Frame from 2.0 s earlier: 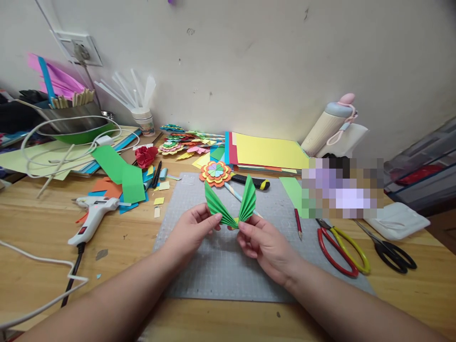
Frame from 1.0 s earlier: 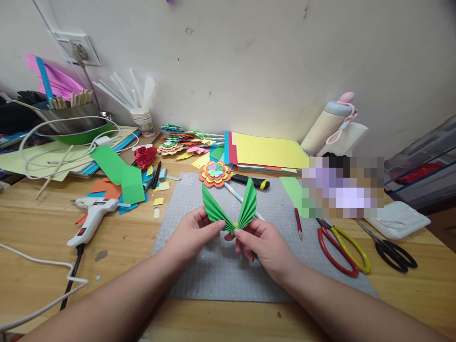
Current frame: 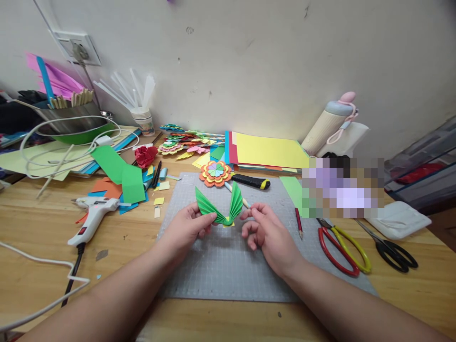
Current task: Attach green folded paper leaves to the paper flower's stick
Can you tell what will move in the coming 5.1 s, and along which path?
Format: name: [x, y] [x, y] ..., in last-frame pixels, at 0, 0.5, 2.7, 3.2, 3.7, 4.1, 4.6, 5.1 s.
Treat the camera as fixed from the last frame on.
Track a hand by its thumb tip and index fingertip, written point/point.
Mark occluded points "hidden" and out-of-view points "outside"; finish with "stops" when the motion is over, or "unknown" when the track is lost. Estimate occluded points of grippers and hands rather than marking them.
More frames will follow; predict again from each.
green folded paper leaves: [225, 218] [228, 222] [240, 221] [240, 213] [238, 216] [240, 212] [242, 217] [240, 218]
white hot glue gun: [94, 215] [94, 215] hidden [137, 230] [98, 227] [92, 235] stops
right hand: [253, 208]/[250, 211] [246, 216]/[243, 209] [253, 209]/[253, 214] stops

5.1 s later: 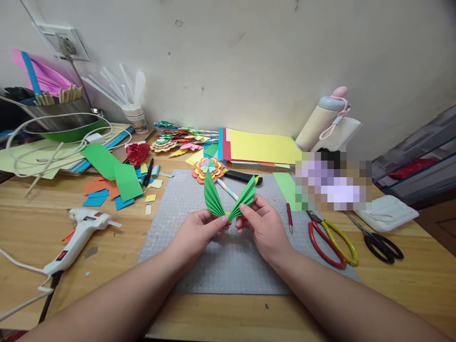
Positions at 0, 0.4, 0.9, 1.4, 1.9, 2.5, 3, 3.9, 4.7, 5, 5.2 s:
green folded paper leaves: [228, 214] [227, 213] [227, 211] [227, 213] [228, 212] [227, 213] [230, 208] [199, 205] [226, 217] [231, 210] [229, 212]
paper flower on a stick: [214, 176] [214, 176] [214, 176] [214, 176] [214, 176] [214, 176] [214, 176] [215, 179] [267, 152] [283, 154] [280, 153]
left hand: [232, 218]/[230, 222] [228, 215]/[227, 223] [232, 218]/[229, 222] [230, 219]/[229, 222] [233, 220]/[236, 226] [230, 220]/[233, 225] [211, 198]/[213, 196] [212, 198]/[212, 184] [219, 216]/[228, 207] [231, 218]/[232, 217] [232, 220]/[231, 219]
right hand: [241, 204]/[242, 205] [235, 208]/[235, 214] [238, 207]/[238, 212] [238, 208]/[237, 212] [239, 207]/[238, 213] [236, 208]/[236, 214] [243, 200]/[241, 207] [243, 207]/[243, 206] [249, 196]/[258, 193] [254, 192]/[267, 192] [250, 196]/[262, 194]

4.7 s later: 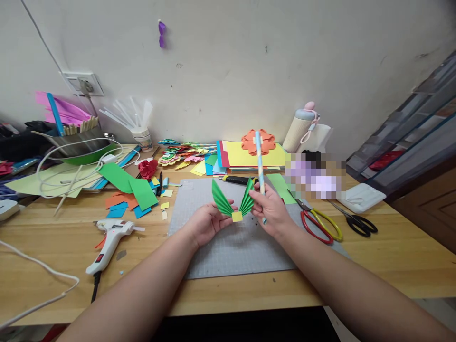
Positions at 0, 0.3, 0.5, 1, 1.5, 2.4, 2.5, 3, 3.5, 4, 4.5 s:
green folded paper leaves: [234, 210] [237, 204] [236, 206] [232, 206] [223, 198] [212, 189] [213, 189] [214, 190] [217, 191] stops
paper flower on a stick: [259, 157] [272, 157] [269, 156] [265, 157] [255, 156] [213, 174] [213, 173] [214, 171] stops
left hand: [228, 210]/[234, 203] [238, 210]/[238, 211] [239, 211]/[238, 212] [238, 211]/[235, 213] [229, 202]/[226, 204] [220, 195]/[221, 195] [220, 196]/[221, 197] [221, 196]/[224, 199] [224, 197]/[225, 201] stops
right hand: [250, 190]/[257, 189] [254, 188]/[263, 187] [251, 191]/[260, 189] [255, 188]/[259, 190] [258, 187]/[254, 192] [226, 216]/[229, 222] [226, 215]/[228, 221] [225, 211]/[227, 216] stops

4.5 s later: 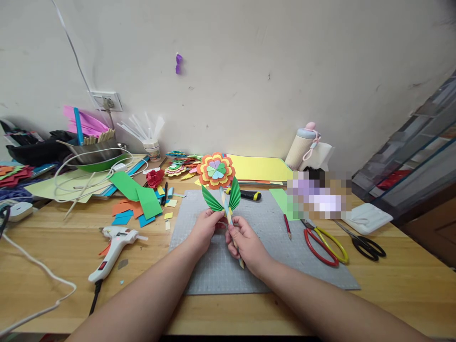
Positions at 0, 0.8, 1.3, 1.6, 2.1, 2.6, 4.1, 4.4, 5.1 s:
green folded paper leaves: [222, 204] [221, 205] [221, 205] [221, 205] [221, 206] [225, 208] [238, 220] [238, 220] [240, 215]
paper flower on a stick: [220, 182] [219, 182] [219, 182] [219, 182] [224, 180] [227, 189] stops
left hand: [228, 211]/[227, 216] [227, 211]/[227, 217] [227, 211]/[228, 216] [227, 210]/[228, 217] [225, 210]/[225, 214] [224, 213]/[225, 216] [239, 221]/[237, 230] stops
right hand: [228, 223]/[229, 226] [227, 224]/[227, 231] [227, 224]/[227, 231] [227, 224]/[227, 232] [233, 220]/[230, 227] [248, 217]/[255, 227] [242, 217]/[240, 223] [243, 218]/[242, 224] [246, 214]/[245, 219]

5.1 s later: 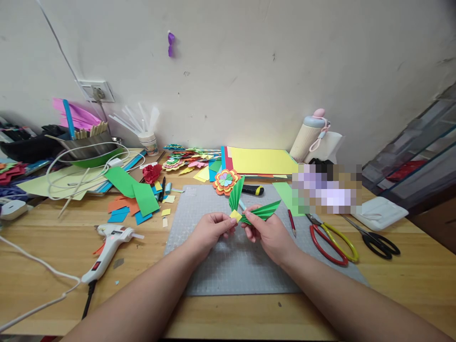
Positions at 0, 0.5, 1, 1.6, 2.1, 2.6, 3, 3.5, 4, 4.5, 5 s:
left hand: [239, 219]/[235, 229] [233, 214]/[230, 223] [233, 215]/[231, 225] [233, 214]/[228, 224] [239, 220]/[233, 228] [230, 209]/[234, 218] [230, 219]/[233, 216] [235, 217]/[234, 217] [242, 224]/[241, 226] [239, 223]/[240, 225] [242, 226]/[241, 224]

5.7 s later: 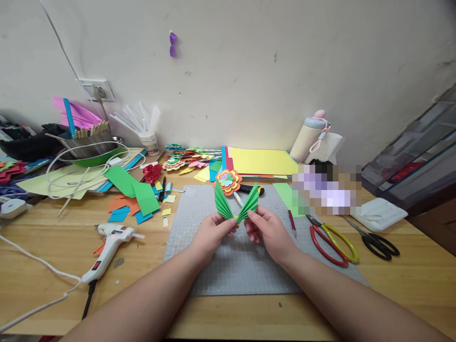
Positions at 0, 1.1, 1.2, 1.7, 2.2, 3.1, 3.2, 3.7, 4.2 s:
green folded paper leaves: [237, 215] [235, 214] [235, 214] [233, 215] [236, 213] [236, 213] [236, 213] [219, 203] [209, 199]
paper flower on a stick: [232, 187] [232, 187] [232, 187] [232, 187] [232, 187] [232, 187] [232, 187] [234, 191] [246, 166]
left hand: [239, 219]/[238, 225] [239, 220]/[236, 223] [240, 219]/[237, 222] [237, 221]/[236, 222] [239, 220]/[237, 222] [238, 219]/[233, 224] [238, 219]/[236, 223] [224, 205]/[221, 212] [215, 201]/[215, 207]

